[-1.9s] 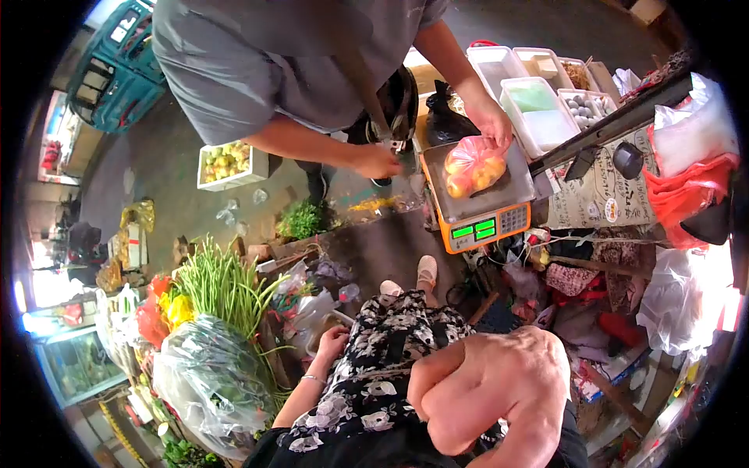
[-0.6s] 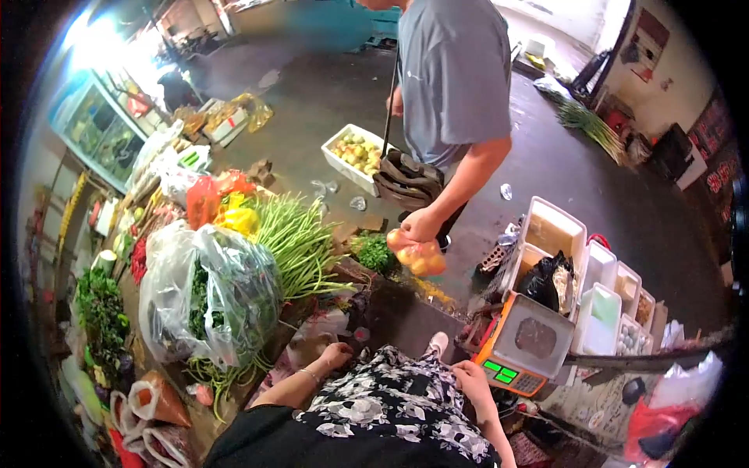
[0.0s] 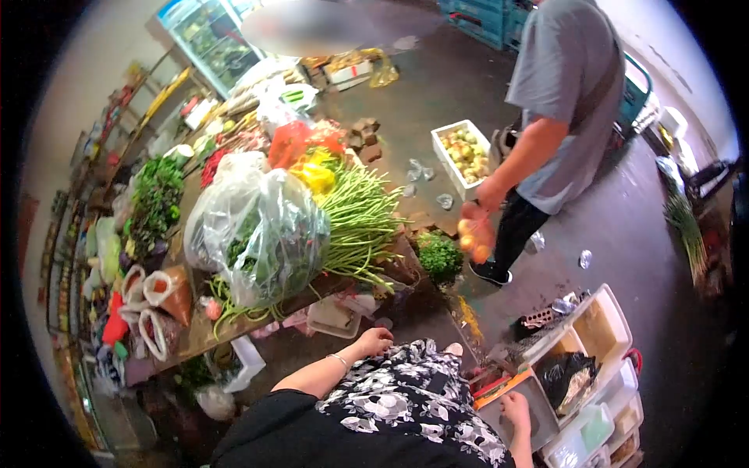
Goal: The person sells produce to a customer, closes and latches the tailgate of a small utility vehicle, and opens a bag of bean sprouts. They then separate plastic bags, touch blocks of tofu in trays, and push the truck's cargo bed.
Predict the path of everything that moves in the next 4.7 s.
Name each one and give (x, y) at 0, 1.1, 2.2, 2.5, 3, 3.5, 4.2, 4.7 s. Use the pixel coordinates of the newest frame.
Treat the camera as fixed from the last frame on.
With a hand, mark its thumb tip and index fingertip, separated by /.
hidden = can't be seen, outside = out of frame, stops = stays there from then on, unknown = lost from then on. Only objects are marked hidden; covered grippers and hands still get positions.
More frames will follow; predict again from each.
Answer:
left hand: (389, 344)/(392, 341) (411, 294)/(412, 292) (445, 233)/(446, 232) (465, 231)/(465, 231) (479, 236)/(476, 238) (472, 224)/(471, 225) (426, 162)/(417, 159) (430, 142)/(423, 139)
right hand: (504, 398)/(502, 403) (516, 378)/(514, 376) (561, 231)/(558, 232) (569, 219)/(566, 222) (580, 191)/(577, 194) (557, 212)/(554, 210) (540, 180)/(540, 182) (530, 148)/(527, 150)

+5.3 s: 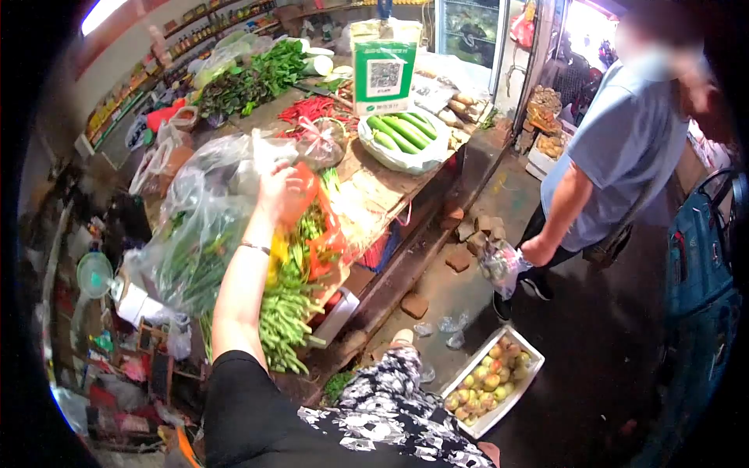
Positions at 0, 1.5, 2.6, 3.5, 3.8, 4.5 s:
small clear knotted bag of produce: (320, 144) (355, 160) (575, 195) (624, 173) (630, 189) (638, 194)
left hand: (291, 168)/(290, 159) (343, 126)/(340, 132) (590, 180)/(586, 179) (630, 156)/(638, 159) (640, 170)/(645, 173) (653, 178)/(654, 183)
right hand: (483, 444)/(479, 443) (496, 338)/(494, 340) (566, 300)/(564, 301) (622, 202)/(613, 198) (633, 207)/(625, 203) (640, 216)/(633, 211)

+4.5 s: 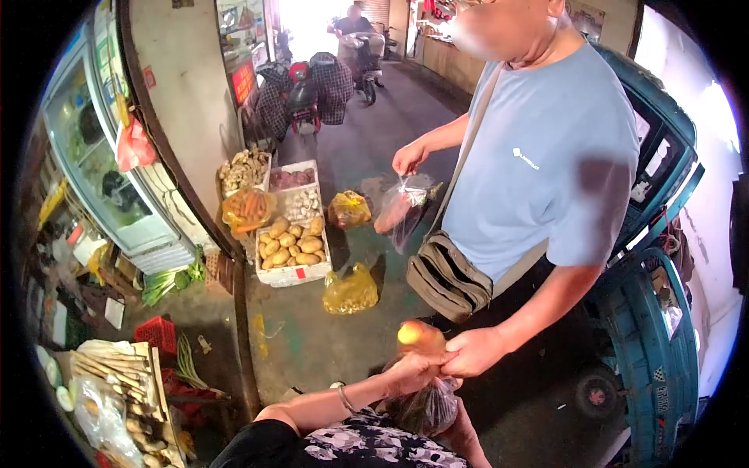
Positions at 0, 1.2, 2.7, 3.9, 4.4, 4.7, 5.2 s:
small clear knotted bag of produce: (425, 406) (390, 329) hidden hidden hidden hidden hidden
left hand: (448, 364)/(455, 365) (410, 332)/(409, 295) (280, 328)/(283, 326) (284, 304)/(291, 303) (307, 282)/(314, 283) (332, 298)/(338, 299) (372, 314)/(373, 314)
right hand: (452, 395)/(433, 394) (428, 380)/(420, 377) (374, 410)/(374, 409) (373, 402)/(372, 401) (337, 412)/(338, 411) (351, 427)/(353, 428) (425, 439)/(427, 438)

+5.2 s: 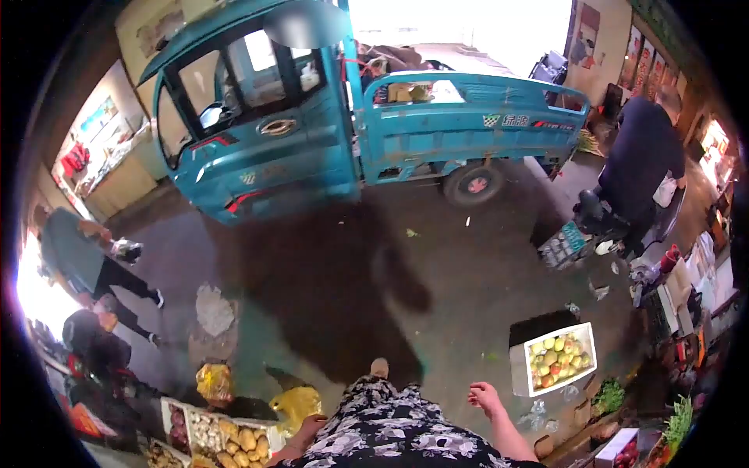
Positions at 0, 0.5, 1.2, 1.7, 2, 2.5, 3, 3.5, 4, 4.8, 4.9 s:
left hand: (325, 422)/(326, 418) (359, 295)/(360, 295) (487, 220)/(485, 222) (551, 164)/(549, 165) (573, 158)/(571, 159) (571, 172)/(570, 174) (585, 144)/(584, 148) (569, 126)/(569, 128) (538, 107)/(535, 109) (512, 95)/(509, 97) (507, 91)/(503, 93)
right hand: (472, 390)/(470, 387) (497, 363)/(496, 363) (594, 256)/(592, 257) (603, 253)/(602, 256) (623, 237)/(624, 239) (620, 162)/(619, 163) (614, 149)/(614, 151) (581, 114)/(580, 115) (566, 108)/(565, 110) (511, 82)/(510, 84) (509, 85)/(508, 87)

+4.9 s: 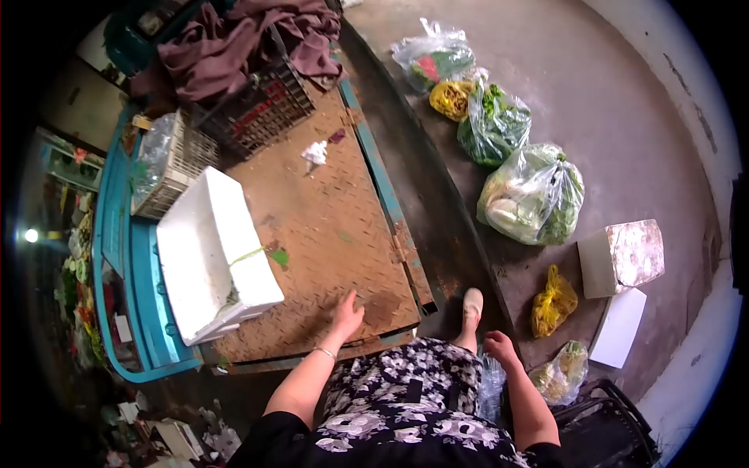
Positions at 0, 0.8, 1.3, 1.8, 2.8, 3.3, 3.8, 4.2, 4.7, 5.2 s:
mauve curtain cloth with eyelets: (240, 44) (240, 44) (240, 44) (240, 44) (240, 44) (252, 55) (255, 47) outside (241, 12) (226, 15)
left hand: (362, 308)/(354, 292) (385, 284)/(357, 258) (384, 283)/(356, 259) (461, 314)/(458, 317) (285, 45)/(277, 49) (284, 51)/(276, 54) (285, 57)/(276, 58) (287, 57)/(276, 59) (286, 59)/(276, 62) (284, 54)/(275, 57)
right hand: (486, 340)/(485, 335) (530, 291)/(527, 288) (487, 195)/(485, 196) (459, 133)/(458, 136) (419, 65)/(417, 58) (313, 42)/(312, 35) (315, 17)/(315, 22) outside (282, 3)/(276, 2) (253, 5)/outside

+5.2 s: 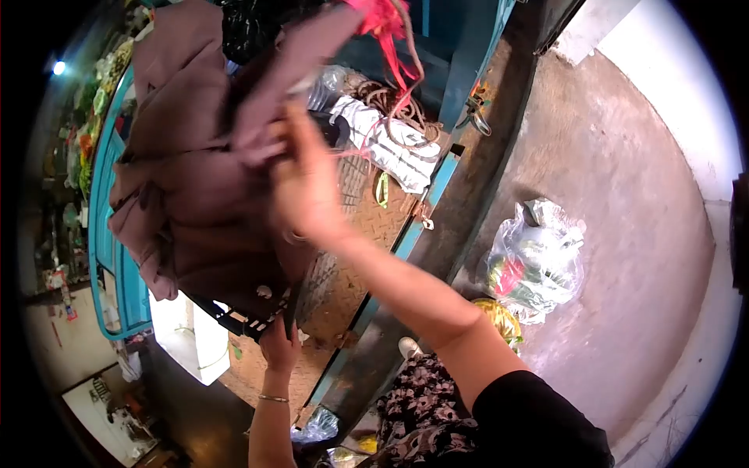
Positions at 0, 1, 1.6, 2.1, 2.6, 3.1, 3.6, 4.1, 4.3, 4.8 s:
mauve curtain cloth with eyelets: (211, 164) (293, 141) (293, 141) (293, 141) (293, 141) (293, 141) (293, 141) hidden hidden hidden
left hand: (294, 322)/(283, 310) (290, 325)/(280, 315) (279, 333)/(261, 324) (258, 351)/(243, 347) (269, 333)/(252, 325) (290, 326)/(274, 314) (284, 321)/(271, 312) (239, 340)/(222, 329) (219, 357)/(217, 339) (257, 338)/(262, 322)
right hand: (288, 162)/(294, 113) (374, 177)/(378, 167) (435, 261)/(433, 260) (426, 262)/(427, 258) (469, 343)/(469, 340) (476, 358)/(477, 354) (421, 316)/(420, 312) (406, 271)/(403, 272) (400, 258)/(393, 262) (400, 263)/(394, 268)

